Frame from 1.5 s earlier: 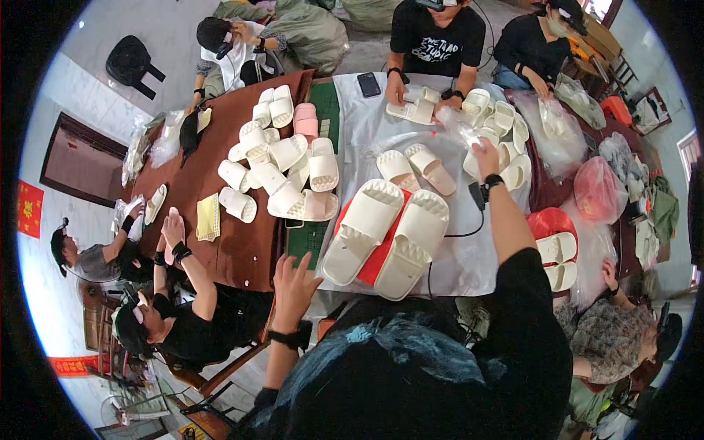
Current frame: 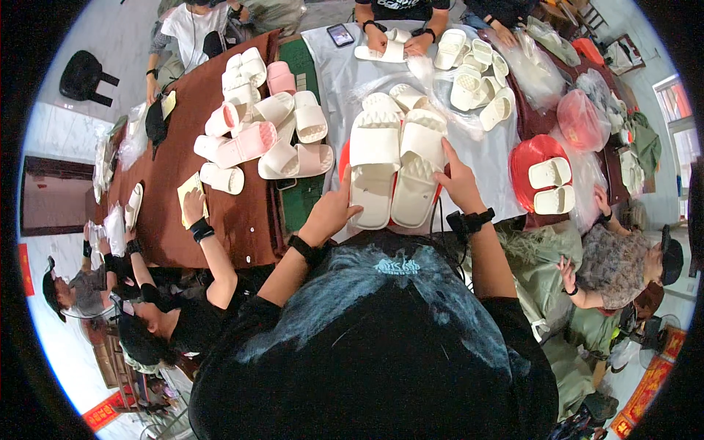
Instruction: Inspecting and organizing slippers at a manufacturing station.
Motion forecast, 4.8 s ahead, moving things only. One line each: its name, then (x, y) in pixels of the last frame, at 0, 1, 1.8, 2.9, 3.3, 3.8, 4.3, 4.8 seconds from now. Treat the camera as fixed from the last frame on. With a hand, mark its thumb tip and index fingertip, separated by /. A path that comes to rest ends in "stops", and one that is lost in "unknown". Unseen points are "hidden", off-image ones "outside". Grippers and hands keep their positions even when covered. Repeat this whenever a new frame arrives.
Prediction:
white slide slipper: (374, 163) (372, 177) (368, 172) (369, 150) stops
clear plastic sleeve: (445, 101) (445, 101) (445, 101) (471, 109) (468, 105) (458, 102) (447, 104) (440, 99)
bundle of white plastic ties: (449, 107) (449, 107) (449, 107) (467, 105) (453, 89) (447, 90) (436, 88) (436, 91)
left hand: (360, 208)/(343, 165) (388, 151)/(388, 128) (400, 162)/(402, 127) (441, 127)/(446, 105) (469, 121)/(460, 111) (457, 115)/(450, 107) (456, 117)/(450, 116) (470, 130)/(461, 121)
right hand: (439, 177)/(446, 139) (442, 177)/(445, 143) (467, 165)/(468, 158) (484, 129)/(485, 128) (468, 128)/(472, 127) (461, 127)/(464, 125) (458, 127)/(461, 124) (472, 129)/(471, 131)

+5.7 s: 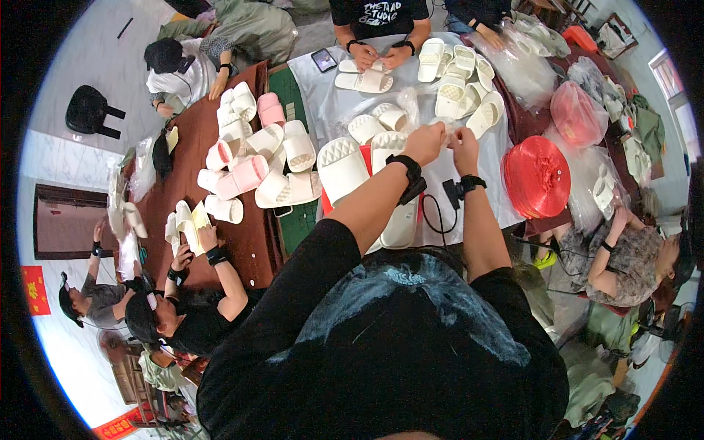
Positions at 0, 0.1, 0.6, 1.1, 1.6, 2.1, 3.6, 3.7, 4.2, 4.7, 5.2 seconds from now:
clear plastic sleeve: (429, 119) (444, 127) (429, 115) (422, 116) (423, 118) (427, 113) (480, 91) (482, 92) (495, 114) (527, 128) (483, 159)
bundle of white plastic ties: (412, 110) (416, 110) (416, 107) (412, 109) (415, 112) (413, 106) (474, 104) (475, 104) (480, 127) (491, 142) (465, 175)
left hand: (443, 138)/(440, 131) (443, 133)/(443, 123) (441, 137)/(438, 132) (444, 141)/(440, 140) (448, 140)/(446, 142) (440, 125)/(439, 128) (479, 115)/(469, 97) (479, 114)/(470, 97) (481, 104)/(488, 102) (485, 113)/(490, 108) (476, 140)/(478, 116)
right hand: (451, 134)/(454, 136) (455, 133)/(457, 135) (447, 135)/(451, 140) (445, 136)/(450, 138) (450, 134)/(455, 137) (442, 134)/(446, 135) (525, 103)/(520, 101) (527, 102)/(523, 100) (543, 100)/(536, 99) (565, 116)/(561, 115) (524, 121)/(518, 119)

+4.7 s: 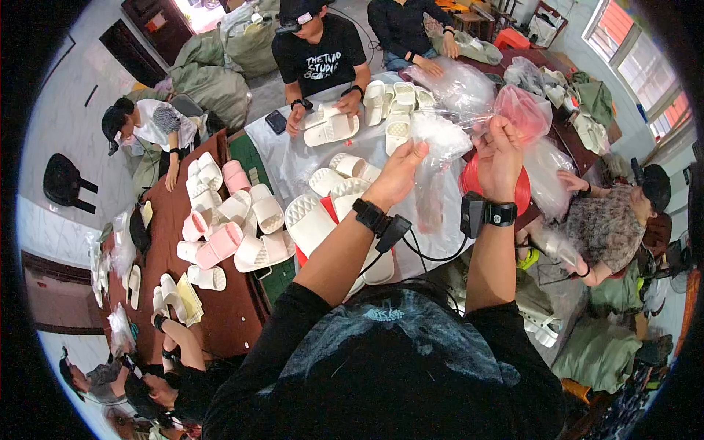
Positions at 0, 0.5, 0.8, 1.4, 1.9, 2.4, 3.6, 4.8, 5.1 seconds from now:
clear plastic sleeve: (451, 143) (427, 174) (405, 195) (360, 147) (233, 179) (198, 278) (329, 194) (393, 211) (414, 224)
bundle of white plastic ties: (433, 165) (421, 202) (419, 224) (388, 190) (405, 170) (416, 175) (396, 167) stops
left hand: (424, 141)/(430, 135) (424, 167)/(421, 145) (397, 165)/(395, 158) (343, 130)/(346, 125) (139, 196)/(147, 184) (159, 301)/(157, 290) (232, 195)/(242, 181) (310, 195)/(313, 191) (354, 219)/(359, 209)
right hand: (496, 120)/(492, 120) (463, 138)/(458, 137) (449, 202)/(451, 179) (403, 221)/(401, 204) (438, 188)/(434, 183) (418, 139)/(411, 120) (453, 208)/(453, 179) (482, 243)/(479, 229) (473, 270)/(468, 248)

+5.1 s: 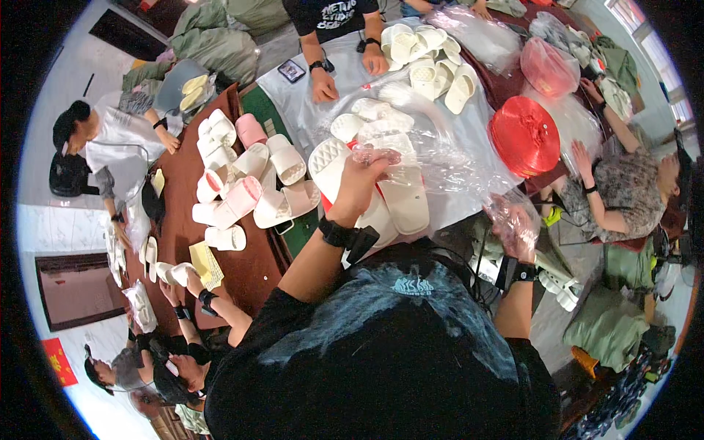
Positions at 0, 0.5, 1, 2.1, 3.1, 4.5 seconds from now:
clear plastic sleeve: (451, 170) (478, 135) (507, 88) (472, 121) (518, 82) (461, 154)
bundle of white plastic ties: (427, 112) (427, 112) (427, 112) (400, 118) (295, 112) (384, 131)
left hand: (387, 164)/(392, 153) (403, 112)/(398, 103) (446, 96)/(439, 96) (418, 131)/(411, 132) (310, 111)/(318, 87) (384, 198)/(375, 158)
right hand: (511, 223)/(505, 199) (546, 171)/(540, 155) (527, 79)/(521, 74) (446, 139)/(440, 138) (490, 101)/(485, 108) (398, 165)/(385, 167)

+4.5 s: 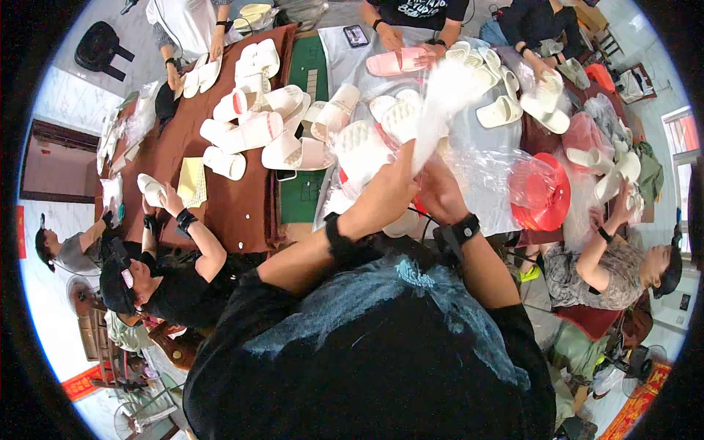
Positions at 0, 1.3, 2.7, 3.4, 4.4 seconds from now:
clear plastic sleeve: (489, 178) (428, 102) (404, 137) (400, 137) (418, 146)
bundle of white plastic ties: (431, 126) (397, 180) (392, 160) (390, 157) (397, 161)
left hand: (407, 185)/(414, 146) (358, 148)/(334, 123) (412, 156)/(407, 127) (396, 152)/(395, 138) (399, 148)/(400, 135)
right hand: (431, 162)/(417, 159) (411, 121)/(417, 113) (413, 125)/(411, 128) (412, 145)/(409, 127) (427, 155)/(421, 138)

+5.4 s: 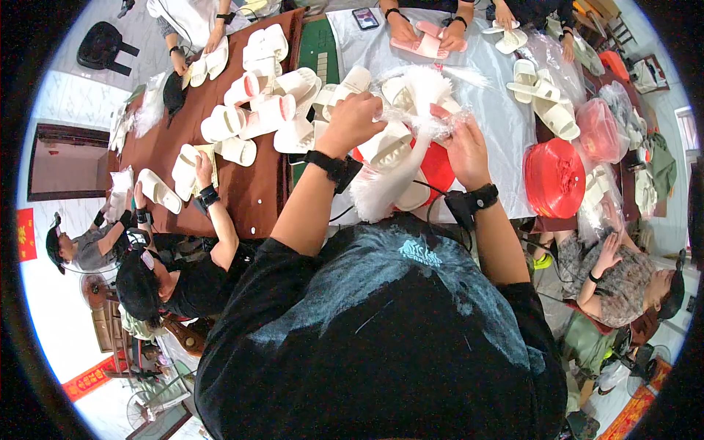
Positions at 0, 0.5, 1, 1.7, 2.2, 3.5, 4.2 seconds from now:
left hand: (382, 125)/(376, 112) (401, 130)/(399, 106) (437, 126)/(435, 102) (430, 109)/(427, 115) (434, 108)/(431, 111) (436, 107)/(432, 107) (433, 103)/(430, 102)
right hand: (461, 118)/(449, 107) (434, 112)/(442, 110) (428, 125)/(426, 111) (441, 111)/(458, 99) (443, 114)/(447, 114) (448, 128)/(451, 113) (448, 129)/(455, 108)

